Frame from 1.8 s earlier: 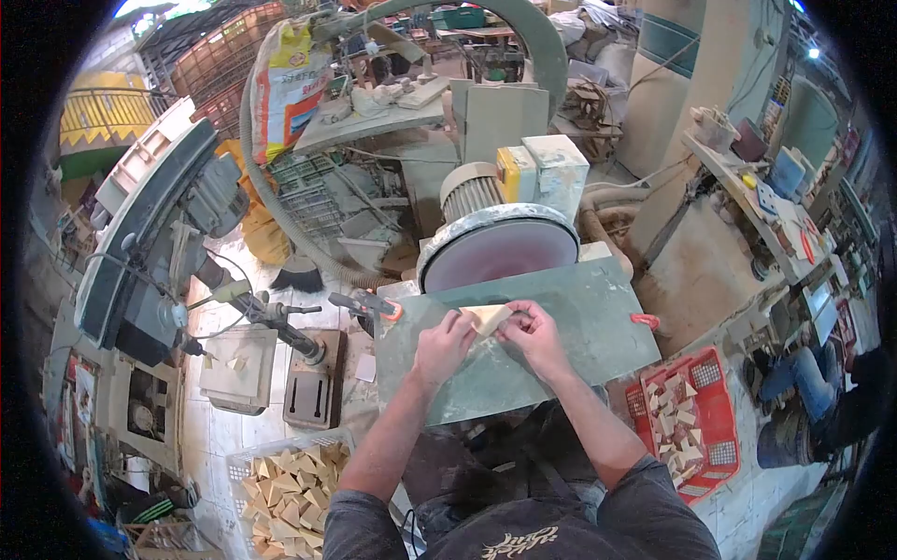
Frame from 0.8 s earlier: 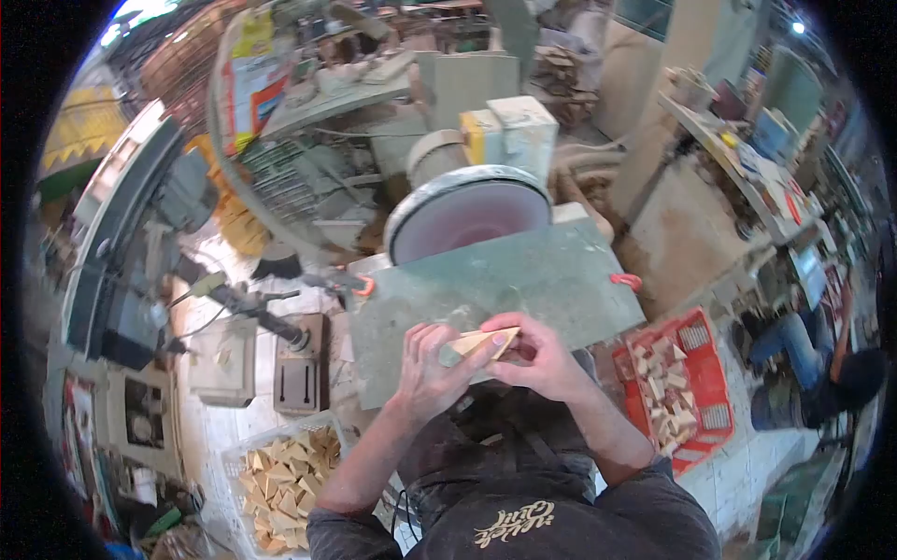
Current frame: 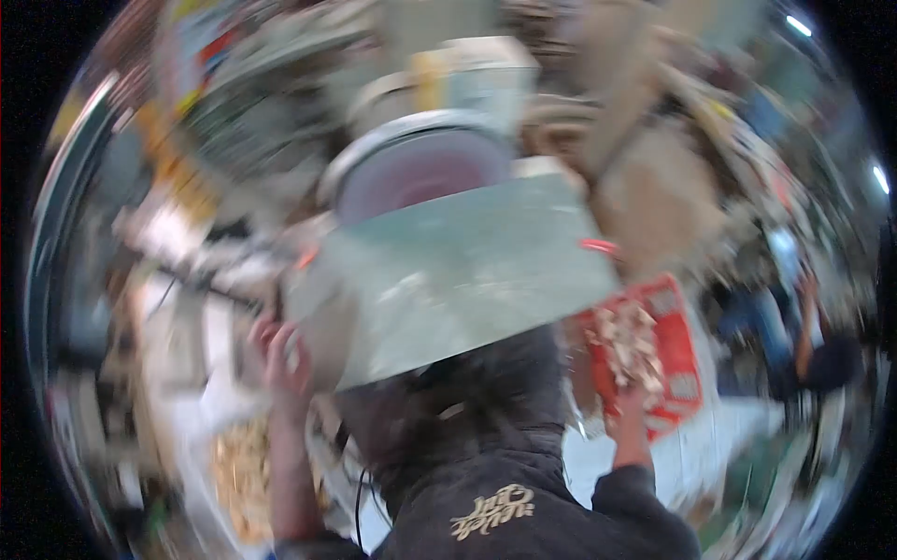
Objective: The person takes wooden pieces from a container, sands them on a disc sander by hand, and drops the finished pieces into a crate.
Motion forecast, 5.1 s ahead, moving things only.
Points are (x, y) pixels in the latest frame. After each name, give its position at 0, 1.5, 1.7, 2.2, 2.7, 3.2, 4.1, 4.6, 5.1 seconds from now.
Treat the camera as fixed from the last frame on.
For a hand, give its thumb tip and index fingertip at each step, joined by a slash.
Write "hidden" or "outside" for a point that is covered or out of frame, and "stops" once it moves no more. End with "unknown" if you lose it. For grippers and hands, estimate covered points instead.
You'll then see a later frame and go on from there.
triangular wooden block: hidden hidden (292, 464) (286, 471) (259, 476) (321, 385) (385, 219) (378, 212) (367, 218)
left hand: (296, 341)/(291, 325) (309, 481)/(313, 485) (292, 467)/(294, 470) (282, 477)/(285, 479) (252, 482)/(256, 469) (328, 415)/(308, 370) (373, 240)/(366, 230) (380, 244)/(368, 223) (360, 253)/(355, 236)
right hand: (614, 375)/(613, 369) (523, 345)/(524, 332) (510, 407)/(494, 394) (526, 332)/(527, 320) (580, 332)/(568, 330) (596, 348)/(589, 337) (395, 239)/(395, 222) (389, 229)/(390, 214) (378, 238)/(379, 222)

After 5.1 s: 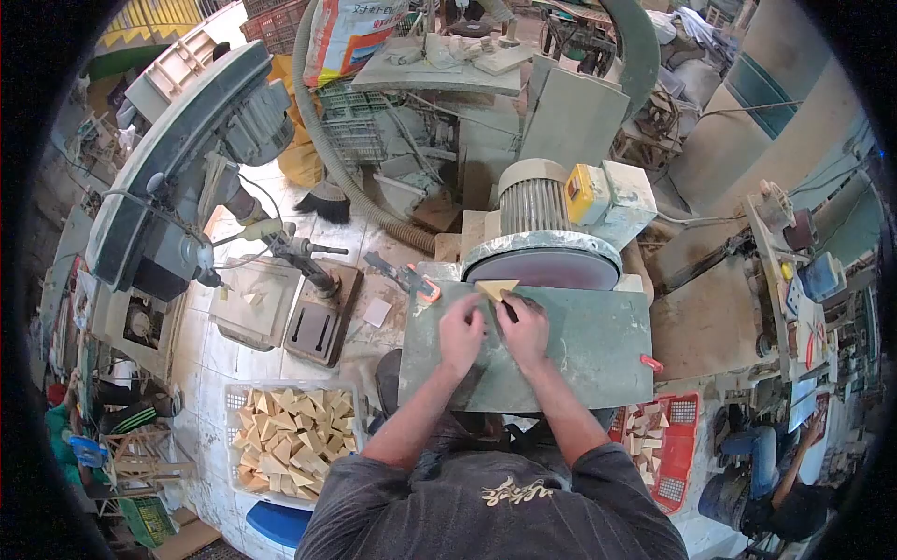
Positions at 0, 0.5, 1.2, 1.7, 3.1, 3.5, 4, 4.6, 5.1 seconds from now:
triangular wooden block: (496, 288) (506, 309) (502, 287) (506, 286) (505, 293) (509, 287) (498, 292) (500, 308) (501, 288)
left hand: (481, 313)/(480, 296) (489, 329)/(490, 311) (489, 309)/(486, 290) (495, 314)/(494, 292) (485, 304)/(487, 289) (498, 314)/(499, 289) (486, 306)/(481, 286) (503, 320)/(493, 294) (493, 309)/(490, 297)
right hand: (501, 308)/(505, 296) (502, 324)/(516, 308) (505, 306)/(511, 292) (511, 303)/(515, 292) (516, 316)/(515, 298) (518, 311)/(516, 295) (512, 311)/(511, 299) (516, 329)/(517, 304) (508, 320)/(514, 289)

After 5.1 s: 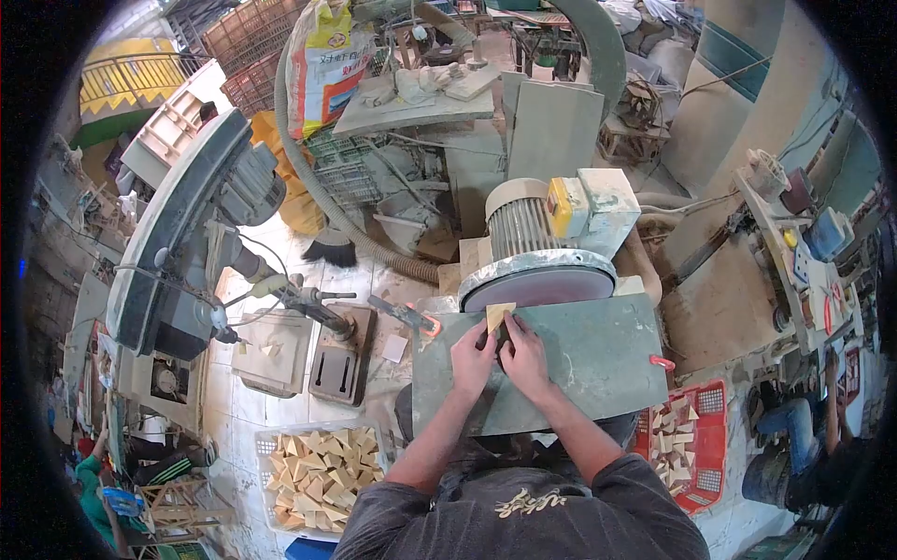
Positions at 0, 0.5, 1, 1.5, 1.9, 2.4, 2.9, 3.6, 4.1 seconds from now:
triangular wooden block: (498, 314) (497, 313) (508, 322) (504, 314) (502, 315) (482, 332) (494, 316) (494, 314) (505, 325)
right hand: (508, 344)/(510, 312) (509, 342)/(509, 313) (514, 336)/(524, 329) (508, 327)/(520, 327) (505, 327)/(518, 327) (502, 345)/(503, 335) (504, 343)/(504, 316) (505, 342)/(505, 315) (511, 338)/(520, 328)

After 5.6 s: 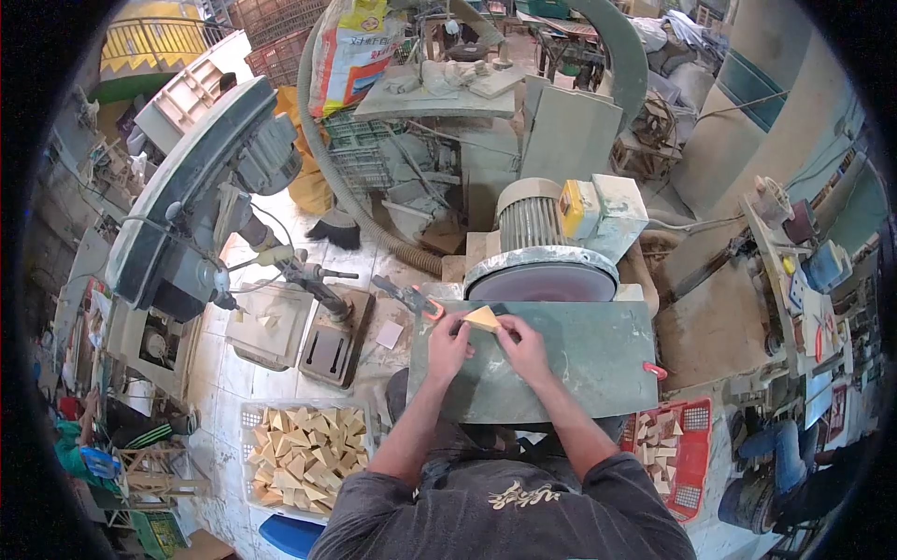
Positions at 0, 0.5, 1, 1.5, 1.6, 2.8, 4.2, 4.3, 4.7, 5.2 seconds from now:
triangular wooden block: (482, 318) (513, 319) (514, 302) (490, 318) (493, 324) (509, 305) (507, 306) (507, 304) (507, 304) (505, 313)
left hand: (466, 322)/(461, 311) (500, 321)/(499, 318) (506, 323)/(503, 307) (471, 321)/(473, 317) (473, 327)/(477, 327) (491, 316)/(491, 310) stops
right hand: (497, 331)/(500, 316) (519, 331)/(527, 314) (518, 319)/(522, 306) (495, 341)/(498, 324) (501, 346)/(507, 322) (524, 317)/(528, 312) (523, 320)/(527, 315) (524, 317)/(527, 313) (524, 317)/(528, 313) (517, 324)/(524, 319)

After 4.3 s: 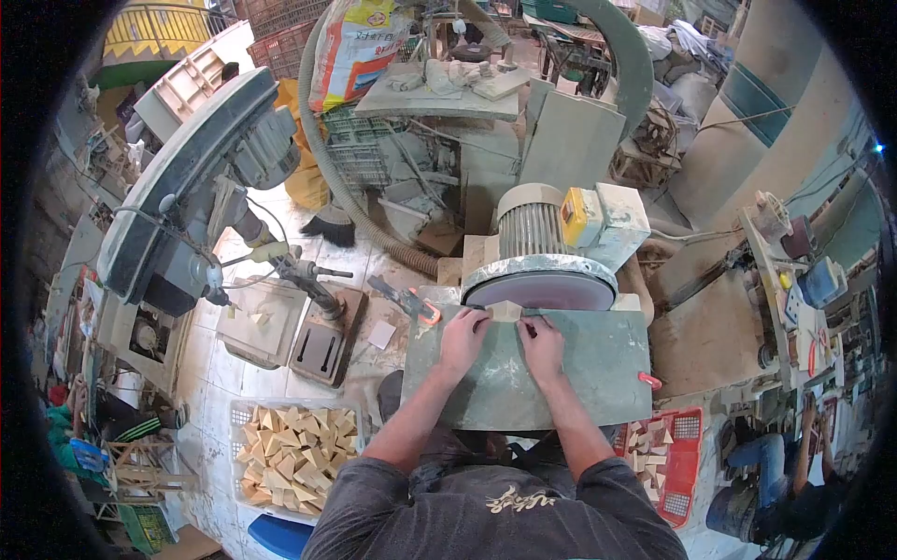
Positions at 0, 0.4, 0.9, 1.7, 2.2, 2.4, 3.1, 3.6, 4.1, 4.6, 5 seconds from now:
triangular wooden block: (505, 311) (505, 310) (503, 320) (511, 338) (651, 360) (679, 423) hidden hidden hidden hidden hidden
triangular wooden block: hidden hidden hidden hidden hidden hidden hidden hidden (339, 469) (366, 385) (484, 356)
left hand: (488, 322)/(487, 315) (487, 321)/(484, 316) (488, 328)/(488, 319) (491, 336)/(493, 326) (479, 332)/(484, 329) (480, 331)/(483, 329) (297, 401)/(301, 402) (368, 473)/(363, 475) (356, 475)/(353, 480) (361, 388)/(369, 379) (476, 351)/(483, 346)
right hand: (521, 324)/(525, 320) (521, 324)/(526, 320) (515, 331)/(522, 326) (510, 353)/(512, 332) (654, 375)/(646, 370) (677, 429)/(669, 427) (568, 394)/(573, 383) (627, 366)/(633, 356) (688, 370)/(693, 365) (683, 365)/(687, 353) (484, 383)/(495, 356)

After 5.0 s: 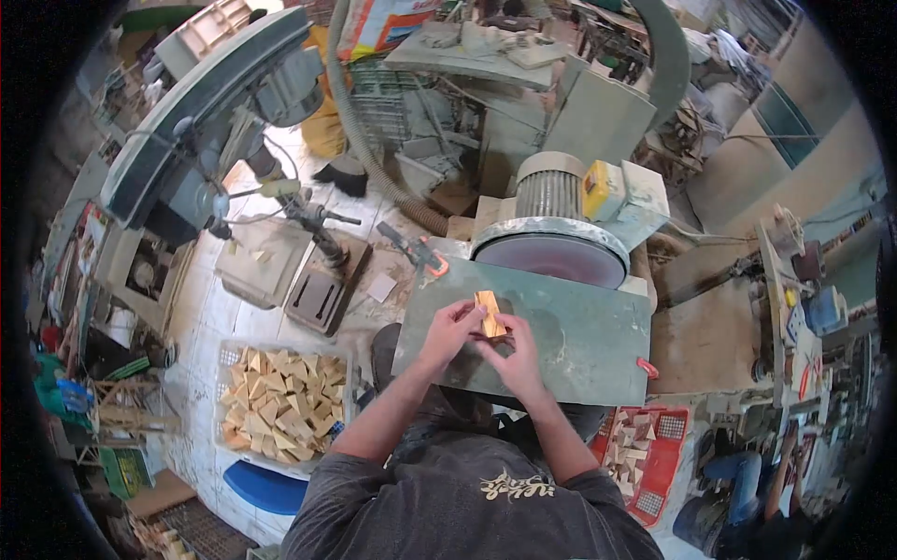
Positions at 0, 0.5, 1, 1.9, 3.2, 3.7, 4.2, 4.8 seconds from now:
triangular wooden block: (489, 314) (511, 293) (515, 274) (519, 271) (512, 270) (504, 300) (508, 309) (520, 291)
left hand: (482, 307)/(488, 303) (506, 293)/(501, 288) (506, 294)/(500, 275) (505, 302)/(507, 276) (498, 294)/(501, 274) (492, 302)/(494, 285) (493, 294)/(486, 298) (502, 283)/(500, 285)
right hand: (485, 342)/(500, 315) (511, 311)/(522, 292) (516, 291)/(524, 277) (521, 287)/(528, 276) (513, 288)/(521, 275) (512, 308)/(521, 291) (505, 326)/(516, 297) (519, 306)/(541, 283)

